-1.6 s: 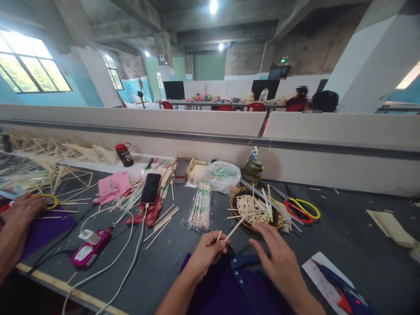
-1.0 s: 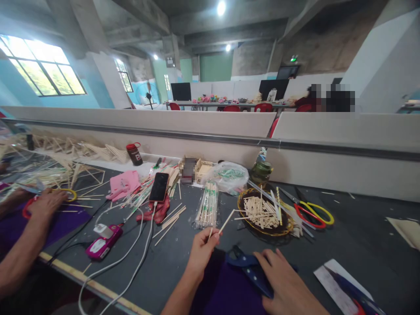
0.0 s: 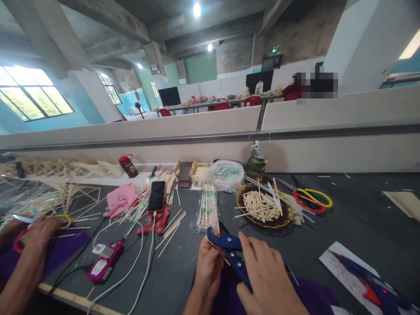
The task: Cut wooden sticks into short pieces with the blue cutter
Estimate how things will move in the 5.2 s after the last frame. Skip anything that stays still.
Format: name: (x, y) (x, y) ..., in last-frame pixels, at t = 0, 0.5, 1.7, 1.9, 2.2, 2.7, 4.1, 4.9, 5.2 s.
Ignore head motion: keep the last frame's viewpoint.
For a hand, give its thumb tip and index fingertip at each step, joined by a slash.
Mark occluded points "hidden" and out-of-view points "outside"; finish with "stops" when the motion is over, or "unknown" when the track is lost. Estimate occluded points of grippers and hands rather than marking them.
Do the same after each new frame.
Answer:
blue cutter: (233, 250) (232, 247) (234, 245) (234, 245) (237, 248) (245, 242) (229, 240) stops
pair of wooden sticks: (217, 238) (216, 236) (218, 233) (218, 231) (220, 232) (222, 233) (214, 228) stops
left hand: (223, 241)/(218, 236) (222, 239)/(217, 234) (223, 235)/(220, 232) (222, 236)/(221, 236) (224, 236)/(224, 240) (224, 232)/(227, 236) (222, 230)/(216, 223) (223, 231)/(217, 226) (224, 233)/(216, 227)
right hand: (250, 279)/(238, 236) (245, 274)/(236, 233) (248, 272)/(240, 233) (248, 273)/(240, 236) (249, 274)/(237, 244) (251, 262)/(242, 242) (240, 263)/(233, 233) stops

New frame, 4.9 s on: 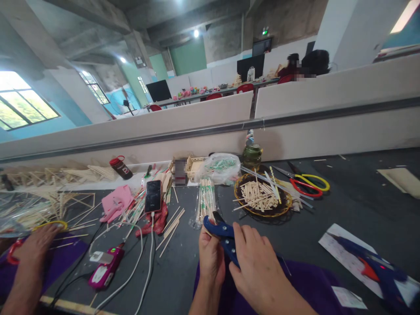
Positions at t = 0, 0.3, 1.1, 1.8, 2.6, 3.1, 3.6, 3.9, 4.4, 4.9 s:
blue cutter: (227, 237) (228, 238) (230, 240) (233, 239) (228, 238) (228, 237) (228, 237) (230, 237) (237, 239) (238, 232)
pair of wooden sticks: (212, 223) (212, 223) (218, 234) (218, 230) (213, 223) (213, 222) (214, 222) (217, 225) (222, 230) (226, 227)
left hand: (221, 228)/(215, 223) (222, 230)/(215, 224) (224, 230)/(218, 224) (223, 233)/(221, 235) (222, 232)/(217, 225) (224, 233)/(217, 226) (226, 233)/(218, 225) (223, 232)/(219, 226) (228, 233)/(226, 237) (229, 231)/(229, 232)
right hand: (239, 259)/(232, 227) (241, 260)/(233, 228) (244, 260)/(236, 229) (245, 259)/(237, 231) (241, 260)/(234, 225) (239, 257)/(235, 224) (241, 256)/(236, 224) (241, 257)/(236, 224) (250, 257)/(236, 242) (247, 245)/(240, 245)

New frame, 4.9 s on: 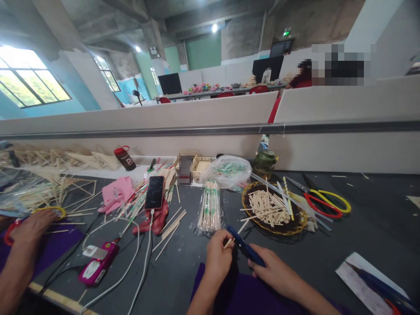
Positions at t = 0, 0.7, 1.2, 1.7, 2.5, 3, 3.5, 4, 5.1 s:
blue cutter: (244, 247) hidden hidden (244, 254) (250, 267) stops
pair of wooden sticks: (231, 240) (234, 242) (223, 235) (210, 227) (206, 253) (183, 241) (168, 238) hidden hidden
bundle of wooden sticks: (169, 229) (169, 229) (169, 229) (169, 229) (169, 229) (169, 229) (169, 229) (177, 227) (165, 214)
short wooden stick piece: hidden hidden (228, 193) (228, 193) hidden hidden (249, 189) hidden hidden

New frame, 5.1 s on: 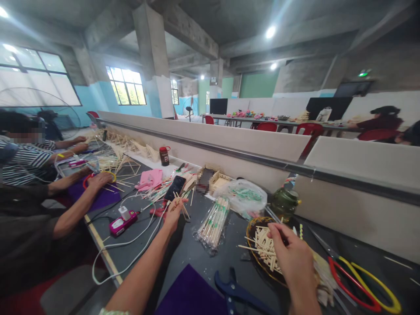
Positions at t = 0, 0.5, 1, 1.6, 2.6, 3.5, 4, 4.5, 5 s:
bundle of wooden sticks: (178, 205) (185, 206) (191, 212) (192, 207) (238, 236) (250, 235) (248, 236) (245, 238) (266, 250)
left hand: (183, 202)/(185, 202) (194, 207)/(193, 204) (197, 209)/(196, 210) (198, 212)/(198, 214) (248, 247)/(248, 263) (251, 245)/(249, 258) (250, 249)/(251, 264) (246, 249)/(247, 257) (244, 269)/(247, 254)
right hand: (271, 227)/(269, 227) (269, 227)/(266, 227) (267, 227)/(264, 228) (266, 227)/(264, 228) (232, 230)/(224, 229) (252, 219)/(247, 223) (250, 223)/(244, 225) (248, 225)/(240, 226) (263, 229)/(258, 234)

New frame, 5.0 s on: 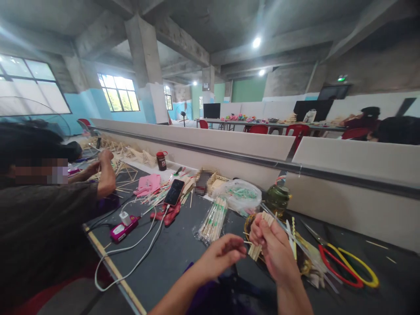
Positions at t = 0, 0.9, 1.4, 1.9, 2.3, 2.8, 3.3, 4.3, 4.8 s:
bundle of wooden sticks: (260, 236) (228, 263) (214, 252) (227, 257) (206, 234) (209, 236) (209, 235) (214, 243) (215, 243)
left hand: (242, 255)/(245, 244) (227, 273)/(237, 263) (217, 259)/(226, 259) (226, 267)/(235, 273) (211, 238)/(215, 244) (214, 240)/(216, 243) (214, 239)/(218, 243) (220, 249)/(223, 251) (219, 251)/(223, 256)
right hand: (256, 219)/(252, 224) (224, 263)/(217, 248) (216, 263)/(216, 245) (226, 255)/(218, 250) (268, 247)/(265, 248) (268, 222)/(265, 225) (264, 215)/(264, 219) (226, 252)/(225, 237) (211, 242)/(207, 245)

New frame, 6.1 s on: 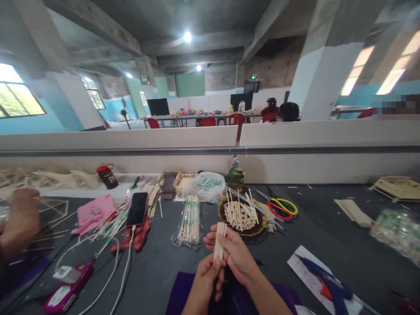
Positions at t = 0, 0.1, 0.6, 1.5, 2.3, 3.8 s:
bundle of wooden sticks: (220, 242) (220, 244) (224, 257) (219, 252) (215, 253) (168, 234)
left hand: (220, 257)/(224, 266) (221, 257)/(226, 266) (219, 260)/(233, 268) (222, 268)/(225, 278) (217, 268)/(221, 259) (168, 243)/(169, 250)
right hand: (218, 233)/(214, 229) (218, 235)/(215, 231) (223, 237)/(220, 237) (224, 235)/(213, 234) (215, 252)/(205, 257) (241, 219)/(243, 221)

